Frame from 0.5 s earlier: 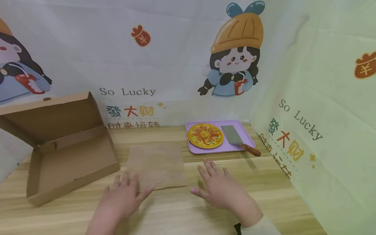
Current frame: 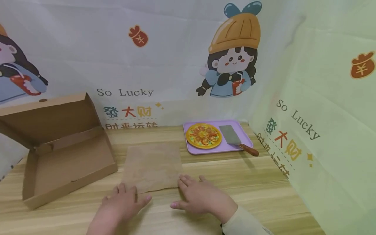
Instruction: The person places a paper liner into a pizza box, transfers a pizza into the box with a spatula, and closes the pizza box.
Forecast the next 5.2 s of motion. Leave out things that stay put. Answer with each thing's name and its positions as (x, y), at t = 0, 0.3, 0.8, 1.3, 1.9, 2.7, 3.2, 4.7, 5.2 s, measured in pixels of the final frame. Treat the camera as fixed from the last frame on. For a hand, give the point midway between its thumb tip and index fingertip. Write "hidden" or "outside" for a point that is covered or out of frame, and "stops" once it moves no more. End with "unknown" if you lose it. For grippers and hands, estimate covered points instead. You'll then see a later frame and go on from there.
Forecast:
brown paper liner: (153, 168) (153, 168) (153, 168) (157, 167) (157, 167) (158, 164) (160, 160) (107, 158) (86, 156)
left hand: (143, 186) (144, 188) (146, 188) (137, 168) (133, 175) (132, 173) (138, 166) (85, 169) (67, 170)
right hand: (171, 186) (171, 191) (173, 192) (172, 191) (172, 191) (176, 190) (182, 181) (173, 190) (173, 192)

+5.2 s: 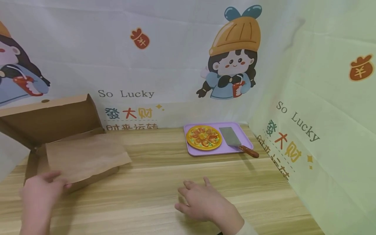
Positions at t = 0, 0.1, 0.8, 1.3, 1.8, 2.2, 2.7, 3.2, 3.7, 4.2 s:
brown paper liner: (87, 157) (84, 156) (74, 162) (71, 165) stops
left hand: (68, 170) (63, 170) (45, 174) (48, 171) (108, 162) (136, 164) (137, 166) (128, 170) (121, 172) (105, 169)
right hand: (173, 193) (173, 193) (180, 191) (185, 187) (190, 181) (194, 180) (196, 178) (206, 166) (219, 149) (230, 147)

